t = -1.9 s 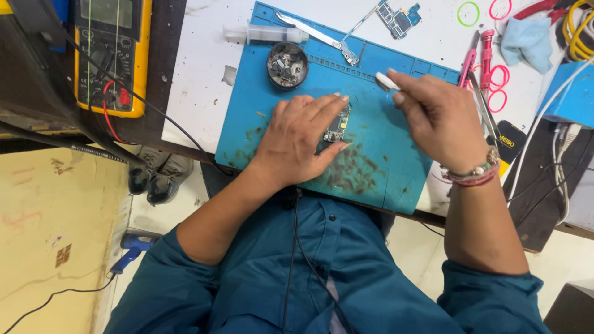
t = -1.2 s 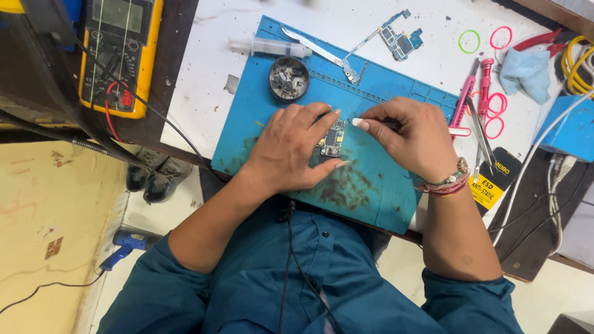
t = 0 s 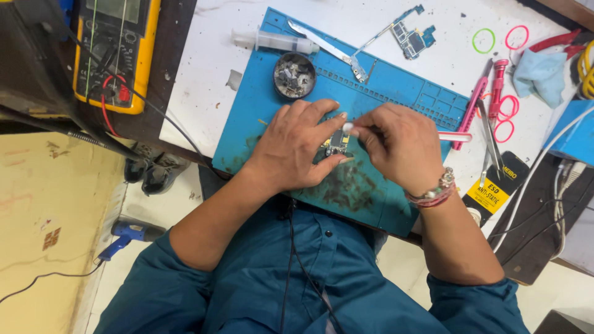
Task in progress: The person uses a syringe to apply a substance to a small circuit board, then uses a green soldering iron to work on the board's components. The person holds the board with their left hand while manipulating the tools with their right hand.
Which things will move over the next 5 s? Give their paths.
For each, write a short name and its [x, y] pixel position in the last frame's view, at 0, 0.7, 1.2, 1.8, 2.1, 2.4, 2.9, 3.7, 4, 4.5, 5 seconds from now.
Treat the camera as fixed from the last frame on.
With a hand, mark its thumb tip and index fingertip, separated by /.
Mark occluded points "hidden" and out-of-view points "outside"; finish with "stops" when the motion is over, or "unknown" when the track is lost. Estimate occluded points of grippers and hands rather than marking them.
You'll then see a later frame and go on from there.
round black tin of scraps: [294, 76] [294, 76] [294, 76] [286, 65] stops
right hand: [350, 131]/[362, 129] [353, 136]/[360, 133] [352, 143]/[360, 137] [351, 140]/[357, 137] [353, 133]/[360, 130] [353, 124]/[360, 122] [370, 109]/[378, 109] [352, 144]/[358, 140] [354, 142]/[362, 138] [354, 141]/[356, 137] [359, 140]/[369, 135]

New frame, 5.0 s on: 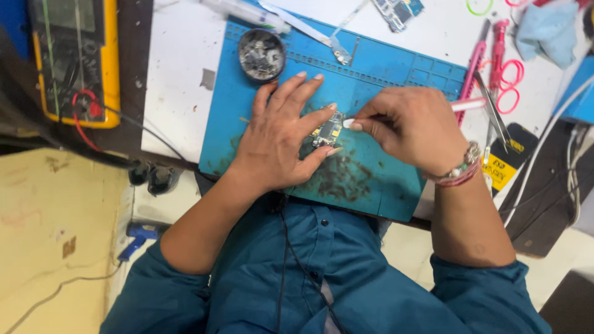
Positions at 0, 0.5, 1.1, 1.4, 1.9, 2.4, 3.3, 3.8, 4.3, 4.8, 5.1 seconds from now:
white and red toothbrush: [415, 112] [400, 117] [438, 86] [424, 85] stops
metal tweezers: [491, 109] [491, 109] [491, 109] [491, 109] [488, 126] [486, 139] [379, 127] [385, 121] [390, 113] [384, 130] [408, 115]
left hand: [331, 152]/[332, 108] [331, 155]/[333, 111] [332, 149]/[328, 104] [333, 149]/[327, 103] [332, 152]/[326, 102] [333, 154]/[325, 103] [329, 145]/[320, 125] [317, 132]/[310, 124] [309, 124]/[302, 120] [325, 144]/[319, 134] [315, 130]/[309, 124]
right hand: [352, 129]/[362, 122] [343, 135]/[354, 128] [386, 70]/[395, 72] [451, 44]/[454, 41] [472, 103]/[484, 93] [493, 91]/[499, 79] [353, 117]/[345, 118] [360, 116]/[350, 113] [352, 114]/[349, 107] [347, 140]/[347, 125] [373, 114]/[372, 106]

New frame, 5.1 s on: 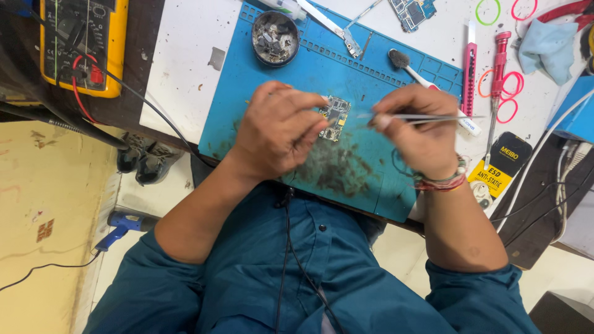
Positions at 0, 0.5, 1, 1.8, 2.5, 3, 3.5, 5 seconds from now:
metal tweezers: [418, 117] [418, 109] [408, 110] [399, 108] [401, 106] [410, 114] [421, 138] [405, 126]
clear plastic syringe: [280, 5] [280, 5] [280, 5] hidden hidden hidden [230, 31] [316, 101]
left hand: [325, 125]/[319, 118] [338, 143]/[332, 87] [333, 138]/[333, 93] [332, 136]/[332, 92] [333, 135]/[332, 91] [252, 66]/[277, 33] [216, 42]/[221, 17] [308, 111]/[307, 89]
right hand: [382, 115]/[381, 107] [377, 93]/[380, 87] [364, 105]/[370, 102] [359, 105]/[367, 103] [362, 100]/[369, 98] [379, 94]/[385, 85] [381, 105]/[389, 92] [371, 120]/[377, 109]

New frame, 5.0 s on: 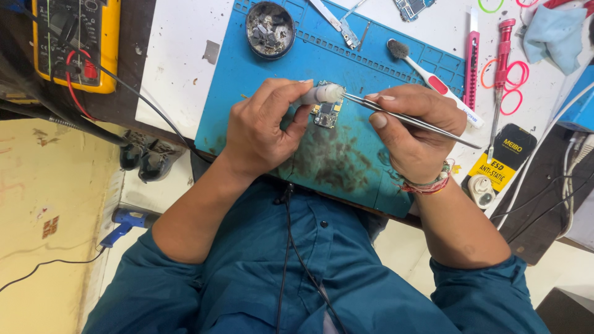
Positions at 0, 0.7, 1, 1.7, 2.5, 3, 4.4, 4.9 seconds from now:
metal tweezers: [413, 121] [423, 116] [441, 97] [410, 98] [413, 97] [410, 101] [429, 33] [429, 33]
clear plastic syringe: [317, 94] [318, 90] [290, 43] [309, 58] stops
left hand: [309, 105]/[307, 81] [308, 101]/[306, 76] [289, 68]/[279, 34] [333, 123]/[324, 87] [333, 130]/[322, 94] [333, 130]/[322, 94] [344, 140]/[320, 104] [336, 138]/[324, 104]
right hand: [375, 114]/[382, 102] [388, 112]/[395, 98] [393, 91]/[398, 85] [367, 98]/[371, 95] [371, 99]/[378, 94] [368, 101]/[372, 97] outside outside

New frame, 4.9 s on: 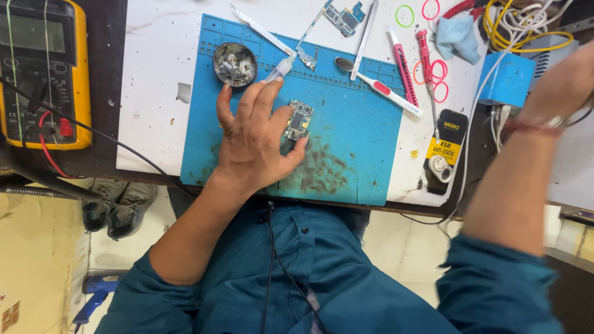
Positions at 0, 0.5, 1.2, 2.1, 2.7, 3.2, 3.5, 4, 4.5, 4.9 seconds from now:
small circuit board: [298, 121] [297, 123] [298, 121] [297, 102] [297, 102] [297, 102] [297, 102] [287, 111] stops
green soldering iron: hidden hidden [484, 95] [382, 161] [394, 163] [381, 163] [386, 157] [348, 149] stops
flat dark metal file: hidden hidden [396, 106] [377, 110] [378, 111] [376, 120] [367, 128] stops
left hand: [304, 140]/[288, 113] [304, 142]/[287, 119] [304, 141]/[286, 117] [332, 145]/[329, 119] [334, 144]/[330, 118] [332, 140]/[331, 118] [321, 140]/[323, 113] [292, 138]/[289, 113] stops

